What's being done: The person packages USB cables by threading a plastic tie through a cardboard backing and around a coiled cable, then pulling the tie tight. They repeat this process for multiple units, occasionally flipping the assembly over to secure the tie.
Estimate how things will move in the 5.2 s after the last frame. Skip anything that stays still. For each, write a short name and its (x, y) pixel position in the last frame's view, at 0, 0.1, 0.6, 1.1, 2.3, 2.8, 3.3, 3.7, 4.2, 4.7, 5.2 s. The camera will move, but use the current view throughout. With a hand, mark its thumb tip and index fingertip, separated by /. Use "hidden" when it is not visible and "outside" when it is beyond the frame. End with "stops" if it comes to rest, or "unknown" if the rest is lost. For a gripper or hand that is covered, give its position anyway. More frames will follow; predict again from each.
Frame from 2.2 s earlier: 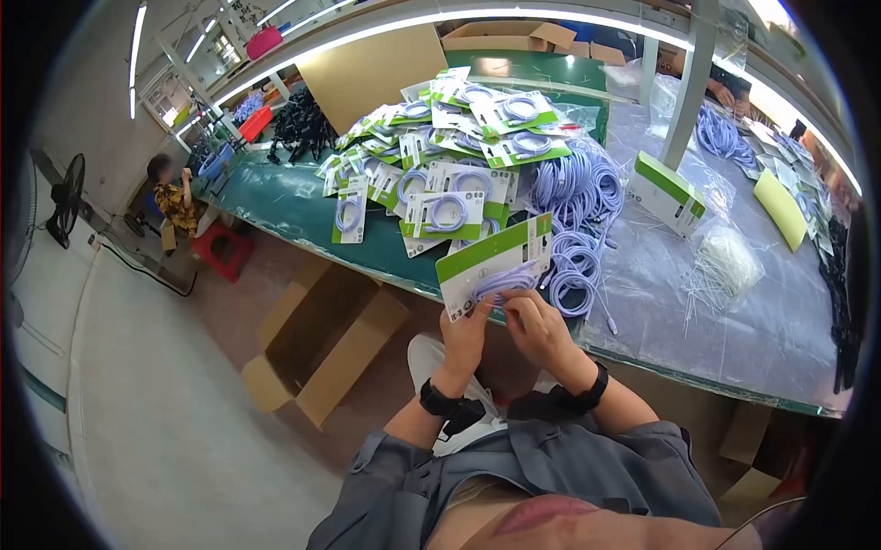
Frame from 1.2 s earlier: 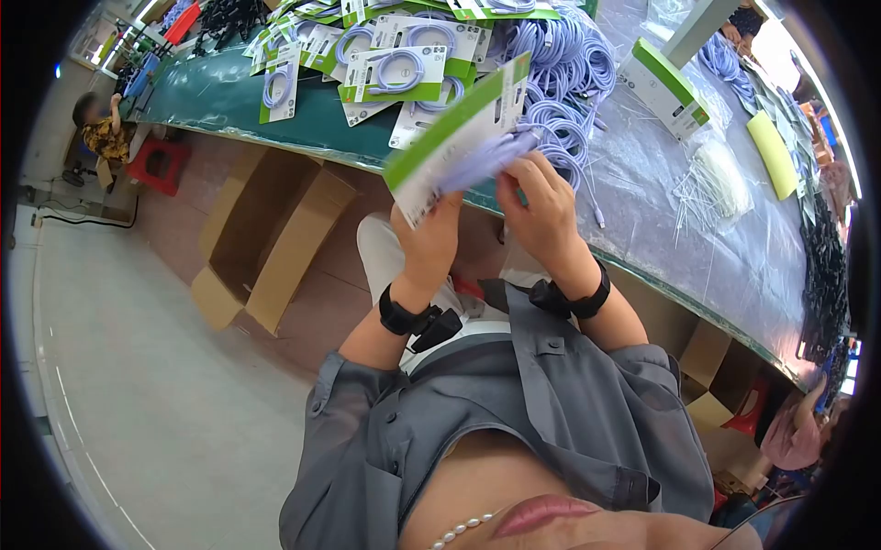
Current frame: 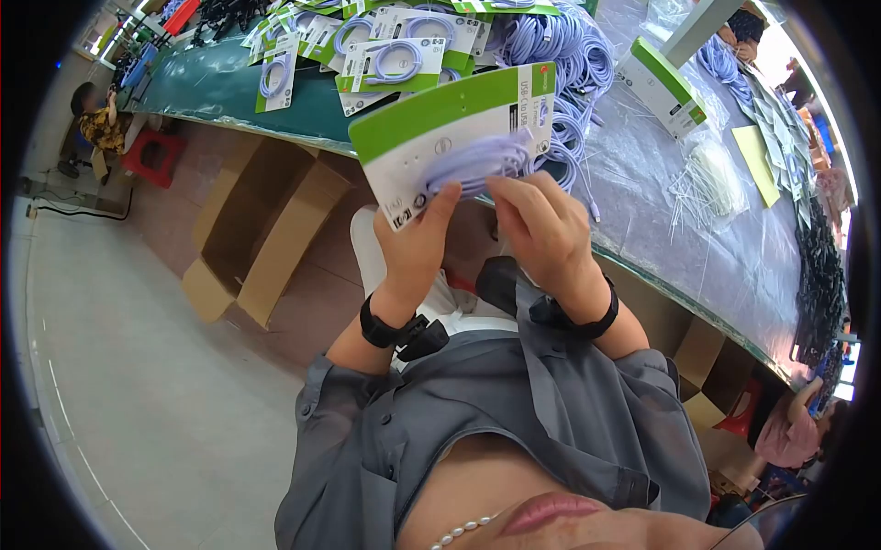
green and white cardboard backing card: (454, 137) (450, 134) (449, 137) (454, 141) (473, 160) (486, 172) (469, 164) (481, 181) (448, 165) (461, 185) (451, 197)
coiled lavender USB cable: (475, 165) (466, 158) (465, 160) (471, 163) (468, 178) (479, 189) (457, 172) (464, 183) (439, 166) (464, 191) (454, 203)
white plastic zip tie: hidden (469, 161) (471, 165) (474, 177) (480, 204) (480, 215) (461, 202) (472, 210) (451, 195) (470, 214) (462, 227)
left hand: (451, 191)/(437, 164) (447, 178)/(433, 153) (448, 177)/(435, 153) (454, 183)/(444, 167) (455, 199)/(451, 169) (464, 208)/(455, 176) (442, 196)/(435, 157) (441, 207)/(451, 187) (416, 192)/(425, 169) (439, 215)/(448, 190) (441, 226)/(442, 202)
right hand: (503, 200)/(498, 183) (495, 190)/(491, 164) (494, 190)/(492, 174) (496, 190)/(493, 173) (490, 197)/(485, 181) (483, 202)/(483, 179) (495, 205)/(487, 202) (478, 212)/(480, 185) (497, 205)/(497, 184) (485, 190)/(491, 153) (476, 190)/(479, 179)

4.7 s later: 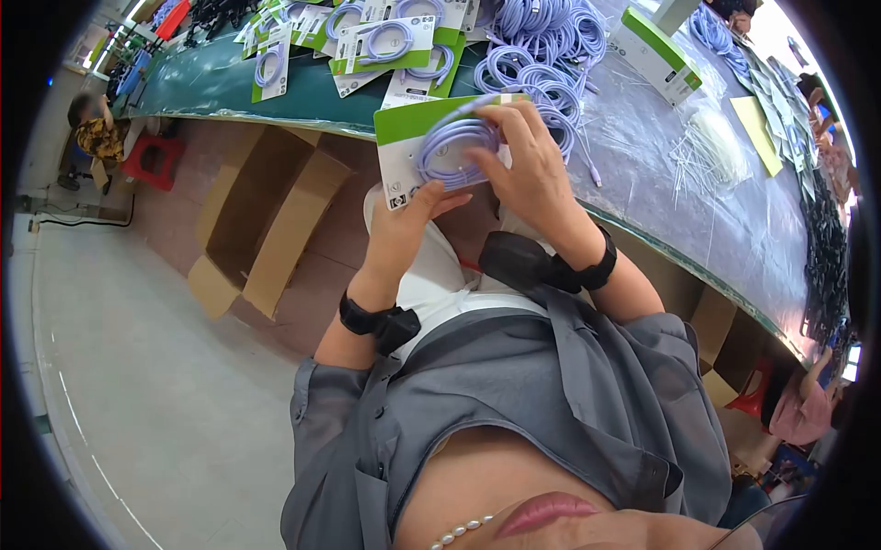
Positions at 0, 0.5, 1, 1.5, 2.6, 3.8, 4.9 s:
green and white cardboard backing card: (456, 146) (447, 160) (431, 157) (440, 157) (442, 161) (449, 155) (524, 157)
coiled lavender USB cable: (458, 151) (449, 166) (427, 158) (437, 159) (428, 160) (472, 161) (527, 161)
white plastic zip tie: (467, 175) (460, 190) (438, 182) (446, 182) hidden hidden (523, 131)
left hand: (435, 176)/(443, 154) (438, 188)/(438, 166) (427, 179)/(420, 156) (441, 186)/(430, 158) (443, 186)/(447, 173) (442, 182)/(445, 166) (494, 165)/(502, 155)
right hand: (480, 150)/(483, 112) (471, 151)/(473, 139) (463, 164)/(457, 142) (467, 198)/(462, 176) (465, 203)/(452, 174) (477, 196)/(475, 175) (682, 181)/(684, 177)

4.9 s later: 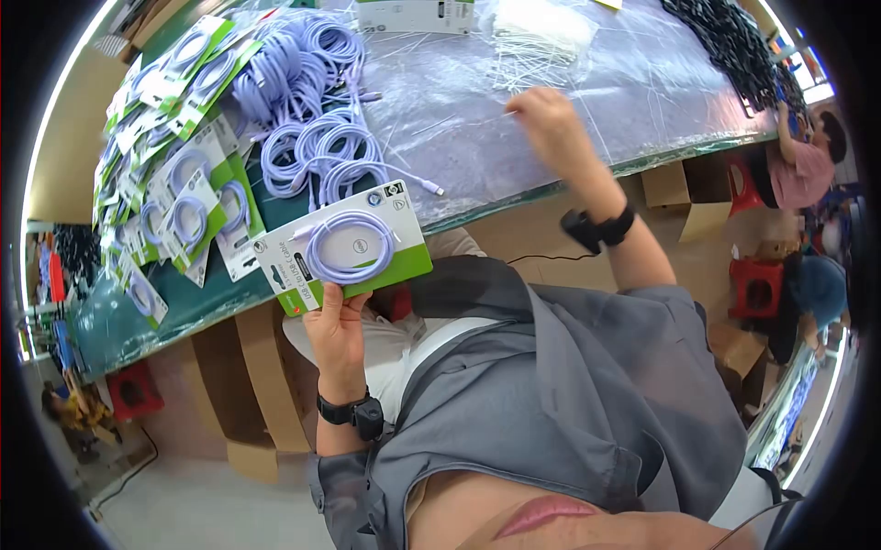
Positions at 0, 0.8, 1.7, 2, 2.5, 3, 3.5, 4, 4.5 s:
green and white cardboard backing card: (344, 247) (376, 215) (225, 243) (220, 257) (225, 258) (228, 257) (276, 224) (277, 248) (267, 260)
coiled lavender USB cable: (350, 247) (381, 216) hidden hidden hidden hidden (275, 226) (285, 233) (280, 243)
white plastic zip tie: (325, 225) (359, 194) (250, 227) (246, 236) (251, 238) (254, 236) (245, 222) (254, 223) (250, 232)
white plastic zip tie: hidden (477, 108) (275, 279) (263, 291) (265, 298) (269, 297) (280, 293) (291, 289) (302, 285)
left hand: (325, 283)/(327, 262) (356, 254)/(354, 230) (257, 292)/(258, 283) (252, 304)/(255, 293) (256, 307)/(258, 295) (258, 305)/(260, 293) (273, 278)/(287, 252) (285, 285)/(281, 259) (281, 294)/(272, 269)
right hand: (519, 115)/(516, 110) (491, 110)/(481, 98) (299, 266)/(294, 266) (283, 284)/(279, 282) (285, 289)/(279, 288) (288, 289)/(283, 288) (329, 249)/(309, 246) (342, 281)/(314, 282) (336, 301)/(324, 309)

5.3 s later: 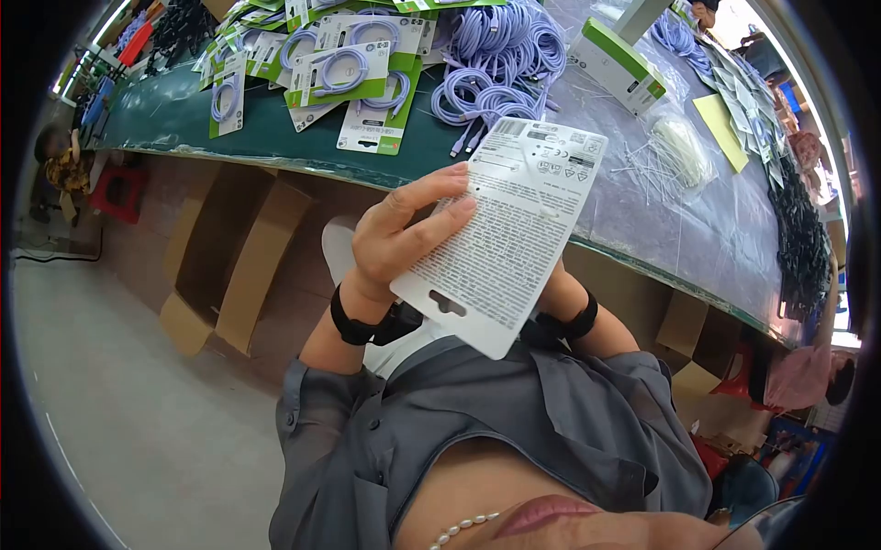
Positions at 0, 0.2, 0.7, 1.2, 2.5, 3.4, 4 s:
green and white cardboard backing card: (505, 227) (510, 236) (519, 252) (451, 167) (443, 181) (424, 190) (431, 203)
coiled lavender USB cable: hidden hidden hidden (488, 163) (476, 182) (449, 189) (455, 200)
white plastic zip tie: (541, 205) (543, 219) (553, 240) (443, 112) (437, 138) (418, 152) (418, 159)
white plastic zip tie: hidden hidden hidden (501, 212) (481, 228) (463, 234) (469, 236)
left hand: (465, 223)/(473, 203) (477, 235)/(480, 209) (480, 252)/(488, 226) (450, 205)/(444, 181) (449, 214)/(424, 171) (430, 222)/(402, 184) (431, 239)/(434, 220)
right hand: (485, 228)/(477, 204) (487, 185)/(457, 176) (468, 199)/(444, 194) (556, 199)/(544, 195) (498, 221)/(501, 211) (479, 225)/(480, 219) (483, 226)/(484, 220)

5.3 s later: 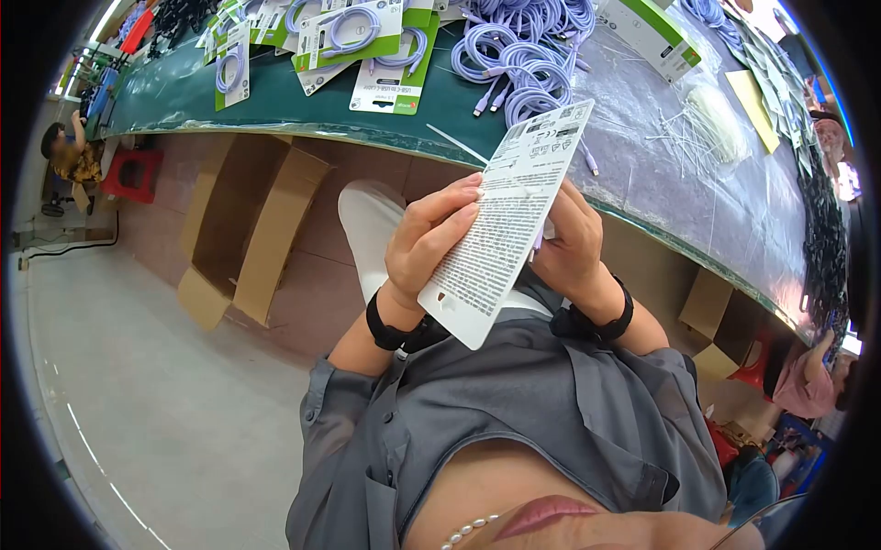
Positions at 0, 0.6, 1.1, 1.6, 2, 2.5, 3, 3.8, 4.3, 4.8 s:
green and white cardboard backing card: (509, 220) (446, 178) (468, 168) (444, 158) (462, 166) (446, 156) (459, 162) (484, 170) (504, 194) (490, 181)
coiled lavender USB cable: (538, 239) (488, 169) (481, 169) (465, 156) (484, 165) (472, 161) (480, 176) (494, 187) (504, 215) (499, 208)
white plastic zip tie: (460, 144) (445, 121) (467, 131) (456, 120) (484, 135) (475, 130) (491, 142) (515, 163) (525, 184) (525, 187)
white plastic zip tie: hidden hidden (479, 208) (465, 189) (479, 196) hidden hidden hidden hidden hidden
left hand: (483, 232)/(480, 208) (465, 216)/(465, 193) (442, 202)/(452, 177) (429, 187)/(438, 163) (441, 189)/(448, 168) (474, 184)/(459, 156) (465, 184)/(458, 160) (466, 194)/(470, 170) (464, 215)/(480, 187) (466, 213)/(475, 187)
right hand: (514, 212)/(524, 207) (509, 194)/(516, 182) (482, 200)/(487, 161) (541, 141)/(540, 116) (519, 156)/(516, 117) (510, 159)/(514, 118) (512, 159)/(511, 111) (525, 139)/(521, 112) (513, 193)/(490, 164) (496, 222)/(480, 165)

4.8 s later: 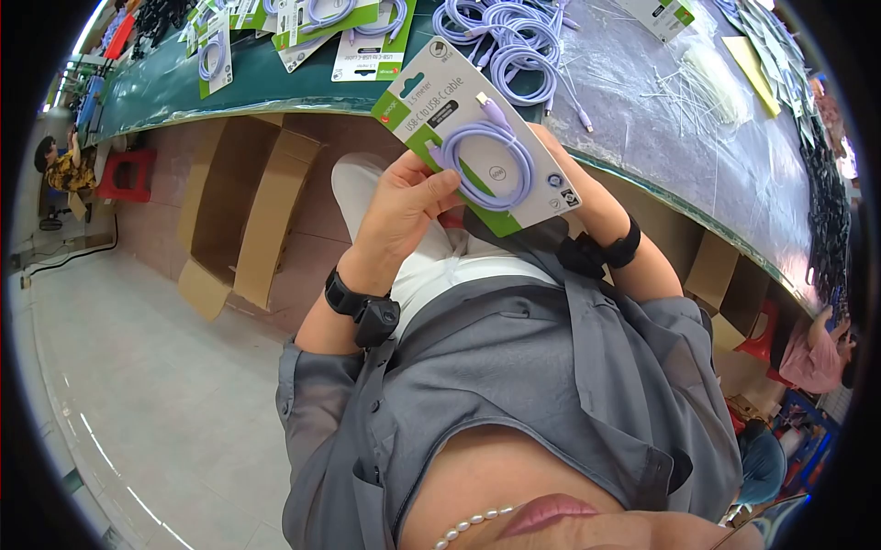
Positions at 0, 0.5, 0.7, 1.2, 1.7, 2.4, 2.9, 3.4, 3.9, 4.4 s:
green and white cardboard backing card: (475, 136) (480, 149) (441, 128) (448, 124) (460, 93) (548, 84) (514, 69) (427, 63) (407, 59) (386, 56)
coiled lavender USB cable: (486, 164) (493, 174) (458, 151) (468, 148) (484, 127) (551, 103) (520, 92) (421, 51) hidden hidden
white plastic zip tie: (512, 140) (526, 156) (487, 130) hidden hidden (574, 89) (543, 76) (473, 25) (455, 28) (437, 32)
white plastic zip tie: hidden hidden hidden hidden hidden hidden hidden (469, 64) (453, 69) (436, 75)
white plastic zip tie: hidden hidden hidden hidden hidden (680, 98) (649, 78) (483, 103) (418, 93) (415, 99)
left hand: (451, 170)/(460, 144) (465, 180)/(469, 149) (441, 150)/(430, 124) (448, 164)/(436, 132) (482, 155)/(466, 123) (549, 129)/(533, 89) (520, 119)/(501, 75) (405, 70)/(437, 65) unknown
right hand: (484, 179)/(464, 121) (488, 142)/(467, 135) (502, 116)/(486, 98) (487, 142)/(486, 106) (500, 134)/(499, 106) (672, 99)/(682, 98) (665, 83)/(661, 76) (522, 91)/(515, 80) (451, 97)/(460, 91) (451, 102)/(460, 96)

